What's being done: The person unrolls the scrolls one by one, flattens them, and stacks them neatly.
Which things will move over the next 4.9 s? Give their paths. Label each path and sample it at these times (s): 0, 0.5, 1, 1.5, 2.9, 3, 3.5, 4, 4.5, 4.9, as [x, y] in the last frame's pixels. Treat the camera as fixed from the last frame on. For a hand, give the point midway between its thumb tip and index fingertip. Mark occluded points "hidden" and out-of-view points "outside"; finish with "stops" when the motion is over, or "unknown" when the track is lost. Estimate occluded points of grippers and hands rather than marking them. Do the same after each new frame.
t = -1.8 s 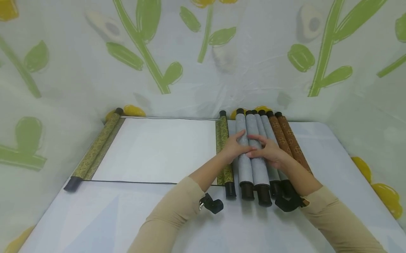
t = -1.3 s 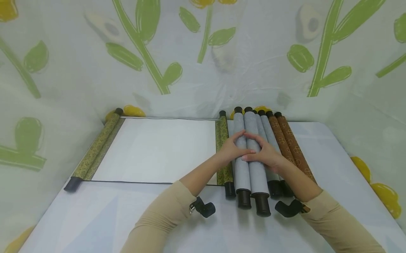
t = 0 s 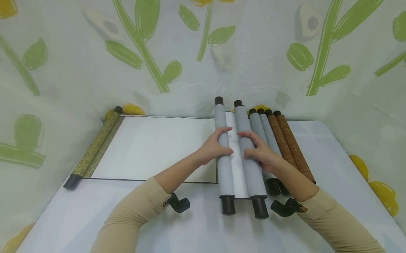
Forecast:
gray scroll with black ends: [235, 151] [233, 151] [232, 152] [230, 153] [228, 151] stops
left hand: [231, 140] [231, 139] [224, 138] [222, 138] [216, 141] [215, 141] [211, 140] [210, 141] [205, 139] [207, 141]

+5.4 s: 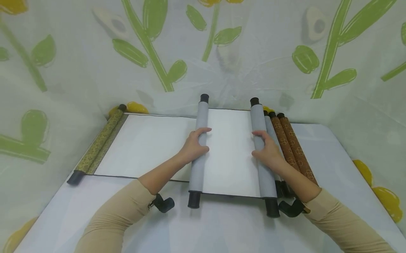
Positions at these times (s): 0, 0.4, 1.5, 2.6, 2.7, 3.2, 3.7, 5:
left hand: [207, 139] [205, 139] [199, 139] [195, 140] [194, 140] [195, 141] [188, 138] [187, 139]
right hand: [254, 143] [255, 143] [255, 143] [259, 144] [260, 144] [259, 145] [264, 142] [269, 143]

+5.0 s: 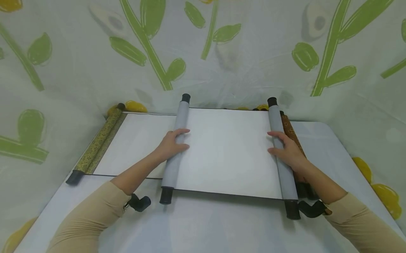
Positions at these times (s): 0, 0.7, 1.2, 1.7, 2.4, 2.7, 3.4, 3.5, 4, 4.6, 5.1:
gray scroll with black ends: [228, 150] [226, 149] [224, 150] [223, 150] [225, 151] [224, 150] [223, 152] [223, 152] [220, 151] [219, 152] [216, 149]
left hand: [186, 138] [178, 138] [178, 138] [172, 138] [174, 138] [168, 136] [168, 138] [167, 138] [162, 135] [161, 140] [152, 137]
right hand: [268, 141] [270, 140] [268, 141] [272, 140] [272, 141] [275, 140] [275, 141] [276, 141] [282, 139] stops

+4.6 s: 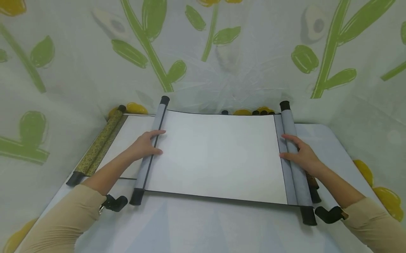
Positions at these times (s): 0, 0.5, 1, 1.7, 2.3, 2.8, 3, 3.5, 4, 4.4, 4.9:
gray scroll with black ends: [219, 153] [216, 151] [215, 149] [207, 145] [193, 139] [183, 139] [180, 139] [174, 141] [173, 145] stops
left hand: [161, 142] [153, 139] [151, 137] [140, 132] [127, 126] [118, 126] [115, 126] [110, 129] [112, 132] [112, 135] [113, 139]
right hand: [281, 144] [281, 143] [281, 143] [273, 137] [259, 131] [247, 131] [243, 131] [234, 133] [231, 136] [230, 139] [230, 140]

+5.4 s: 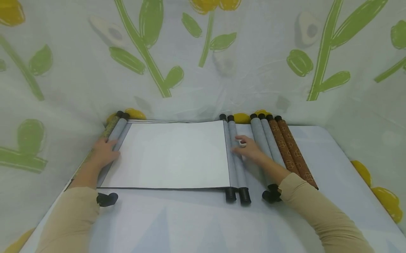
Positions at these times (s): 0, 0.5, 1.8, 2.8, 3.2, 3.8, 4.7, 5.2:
left hand: [115, 146] [126, 143] [157, 138] [186, 140] [197, 133] unknown
right hand: [233, 143] [244, 143] [271, 151] [270, 153] stops

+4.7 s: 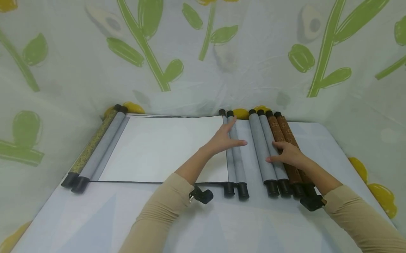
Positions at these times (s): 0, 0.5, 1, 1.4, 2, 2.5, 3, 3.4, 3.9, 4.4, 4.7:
gray scroll with black ends: [266, 145] [266, 145] [266, 145] [264, 145] [263, 146] [266, 147] [262, 144] [257, 143] [249, 146] [240, 146] [234, 147]
left hand: [240, 129] [258, 141] [272, 152] [270, 155] [270, 156] [272, 157] [271, 157] [267, 157] [257, 159] [249, 156] [243, 154]
right hand: [269, 151] [269, 151] [269, 150] [263, 150] [262, 150] [263, 150] [260, 148] [255, 147] [245, 148] [235, 147] [231, 146]

